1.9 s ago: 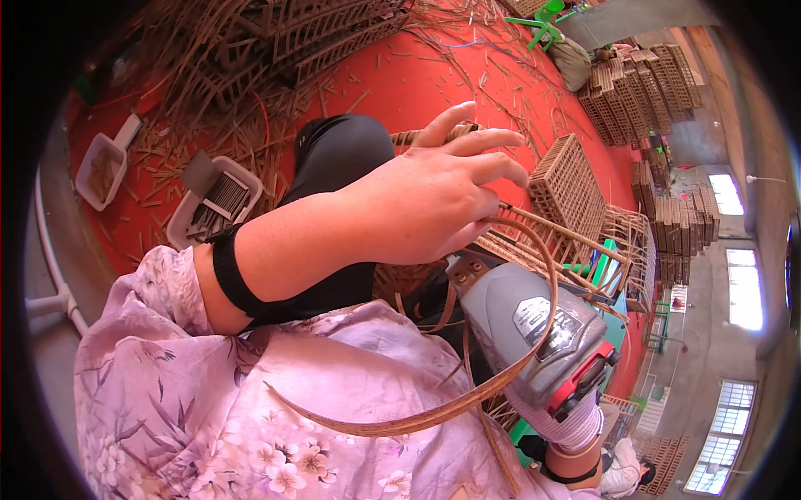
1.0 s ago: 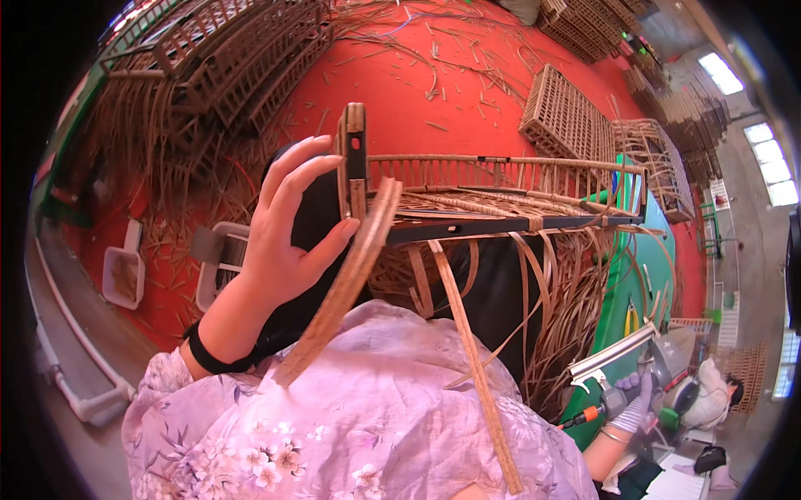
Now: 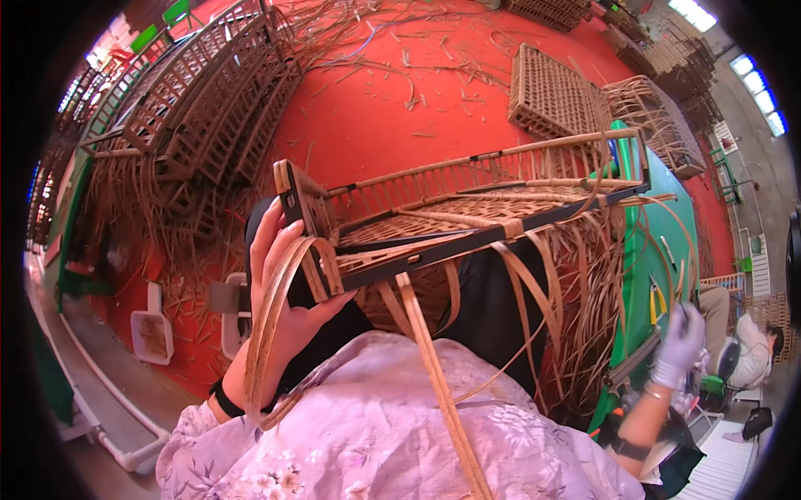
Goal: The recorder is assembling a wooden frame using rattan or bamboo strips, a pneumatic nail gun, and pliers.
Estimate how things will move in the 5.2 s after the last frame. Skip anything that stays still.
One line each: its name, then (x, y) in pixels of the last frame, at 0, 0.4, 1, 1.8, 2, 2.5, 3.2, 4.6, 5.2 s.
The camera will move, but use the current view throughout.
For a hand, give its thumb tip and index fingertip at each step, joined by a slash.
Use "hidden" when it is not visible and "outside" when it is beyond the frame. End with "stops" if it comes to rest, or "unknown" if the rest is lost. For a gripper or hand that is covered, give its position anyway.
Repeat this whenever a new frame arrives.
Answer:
woven rattan panel with black frame: (457, 225) (451, 219) (416, 193) (420, 192) (421, 196) (445, 194) (435, 199) (401, 206) (392, 197)
long tan rattan strip: (273, 300) (286, 309) (355, 157) (397, 191) (379, 189) (325, 164) (325, 135) (312, 325) (390, 302)
left hand: (346, 292)/(296, 219) (347, 289)/(300, 219) (303, 218)/(268, 160) (299, 227)/(274, 175) (291, 224)/(276, 185) (289, 209)/(279, 174) (302, 212)/(303, 184) (321, 275)/(325, 255) (337, 278)/(321, 278)
right hand: (675, 311)/(683, 303) (530, 225)/(546, 180) (525, 203)/(546, 181) (334, 201)/(334, 173) (336, 198)/(333, 174) (325, 203)/(327, 171) (323, 209)/(326, 173) (318, 404)/(286, 385) (323, 206)/(321, 179)

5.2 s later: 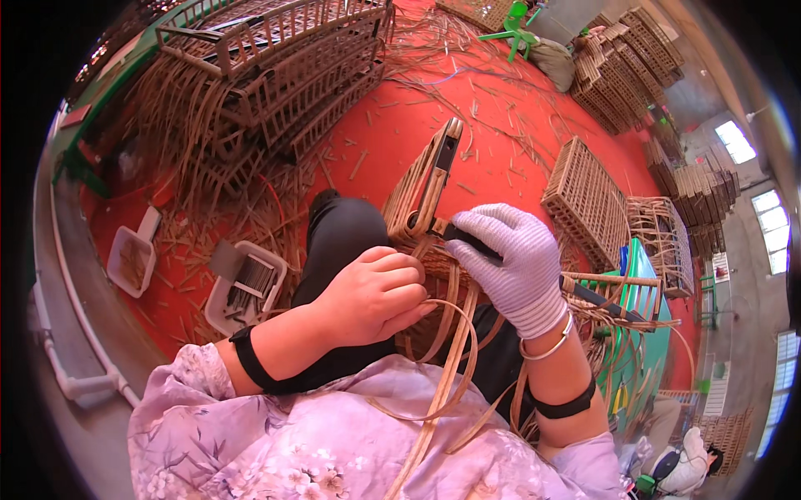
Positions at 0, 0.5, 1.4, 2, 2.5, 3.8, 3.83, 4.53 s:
woven rattan panel with black frame: (519, 269) (517, 267) (518, 272) (525, 269) (515, 259) (534, 277) stops
long tan rattan strip: (471, 344) (456, 352) (502, 347) (504, 346) (497, 356) (506, 182) (506, 178) (423, 206)
left hand: (426, 308)/(414, 302) (425, 310)/(429, 293) (434, 307)/(411, 307) (433, 305)/(425, 302) (433, 310)/(435, 294) (419, 241)/(402, 269) (418, 245)/(402, 272) (468, 166)/(447, 162)
right hand: (455, 246)/(463, 224) (449, 240)/(450, 215) (440, 240)/(443, 215) (442, 238)/(458, 218) (449, 242)/(458, 221) (446, 240)/(457, 215) (445, 238)/(455, 214) (429, 244)/(450, 212)

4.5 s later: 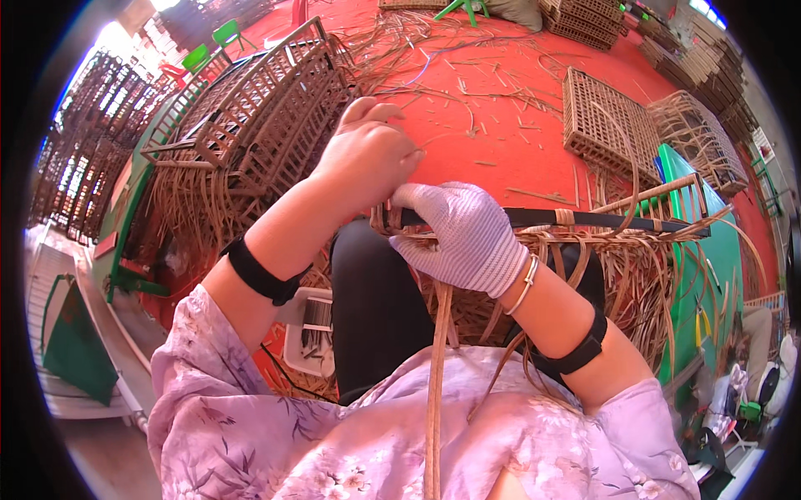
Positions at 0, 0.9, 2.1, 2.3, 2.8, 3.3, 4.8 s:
woven rattan panel with black frame: (516, 231) (507, 227) (510, 224) (514, 223) (507, 224) (513, 224) (497, 227)
long tan rattan strip: (396, 206) (407, 224) (460, 178) (450, 176) (417, 170) (420, 177) (416, 327)
left hand: (417, 153)/(401, 158) (411, 215)/(413, 218) (453, 162)/(447, 149) (394, 181)/(407, 156) (390, 234)/(392, 208) (390, 226)/(397, 203) (434, 302)/(443, 273)
right hand: (403, 239)/(405, 204) (427, 265)/(420, 241) (408, 229)/(408, 210) (406, 226)/(409, 208) (405, 231)/(407, 207) (407, 232)/(410, 204) (415, 389)/(396, 376)

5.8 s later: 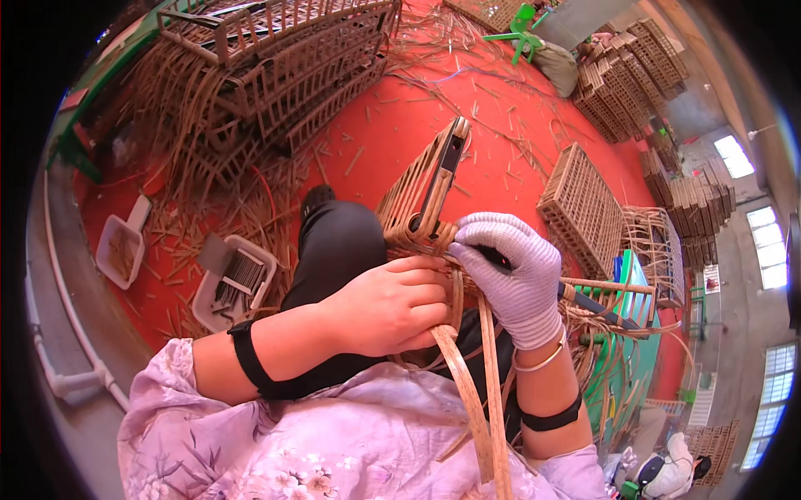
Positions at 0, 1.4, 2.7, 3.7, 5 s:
long tan rattan strip: (466, 387) (500, 373) (524, 289) (496, 282) (528, 322)
left hand: (444, 336)/(441, 317) (447, 335)/(435, 316) (466, 332)/(437, 332) (484, 331)/(460, 338) (472, 346)/(460, 344)
right hand: (459, 251)/(468, 233) (446, 248)/(449, 222) (437, 249)/(446, 223) (442, 249)/(448, 216) (448, 256)/(454, 234)

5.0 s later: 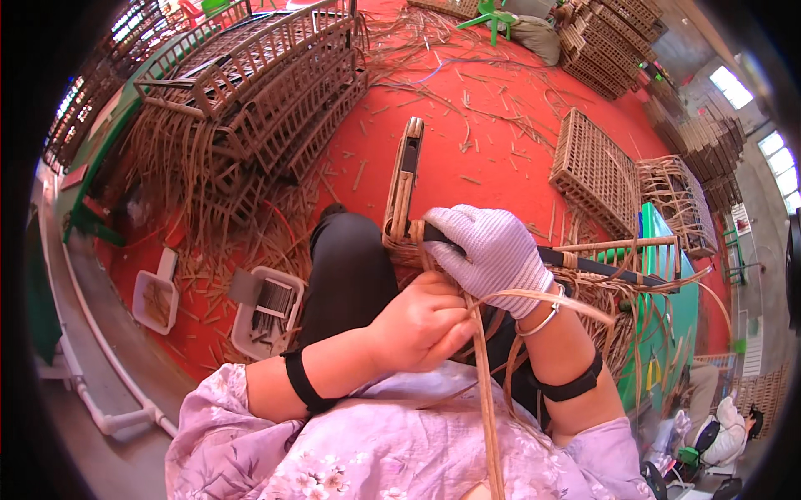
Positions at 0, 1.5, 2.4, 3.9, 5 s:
woven rattan panel with black frame: (516, 260) (526, 268) (531, 267) (523, 267) (531, 268)
long tan rattan strip: (526, 294) (409, 197) (456, 205) (403, 357) (470, 261)
left hand: (471, 327)/(462, 327) (432, 160)/(424, 142) (401, 251)/(421, 224) (439, 252)/(448, 228) (443, 235)/(436, 229)
right hand: (433, 244)/(434, 222) (437, 255)/(437, 232) (435, 254)/(442, 231) (434, 253)/(426, 280) (481, 282)/(458, 326)

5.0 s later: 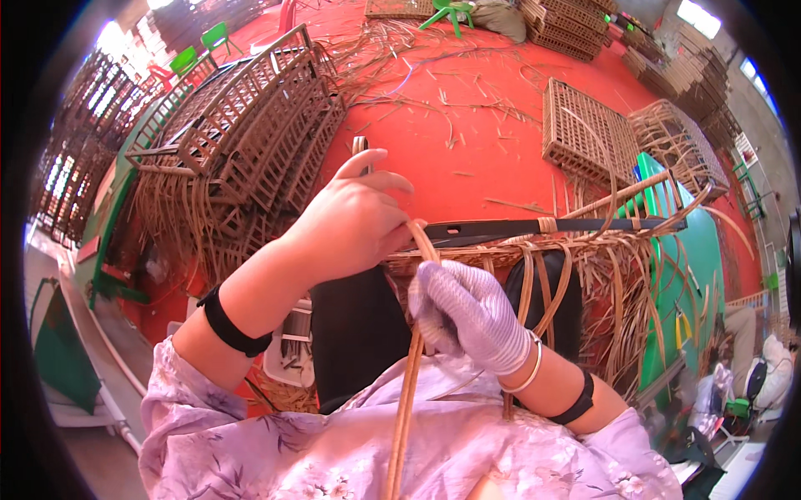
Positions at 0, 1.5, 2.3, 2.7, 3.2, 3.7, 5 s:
gray pneumatic nail gun: hidden (665, 394) (711, 356) (669, 242) (530, 200) (527, 202) (708, 319)
woven rattan panel with black frame: (501, 244) (525, 226) (489, 231) (468, 229) (429, 236) (430, 239) (481, 235)
long tan rattan strip: (427, 250) (407, 170) (447, 167) (438, 169) hidden hidden hidden
left hand: (404, 232)/(398, 228) (371, 185)/(362, 199) (419, 204)/(386, 219) (425, 196)/(394, 215) (432, 199)/(403, 218) (426, 202)/(412, 217) (408, 192)/(378, 213)
right hand: (428, 267)/(419, 313) (676, 400)/(660, 418) (714, 350)/(709, 357) (660, 308)/(659, 253) (536, 277)/(547, 229) (533, 272)/(541, 226) (712, 332)/(701, 311)

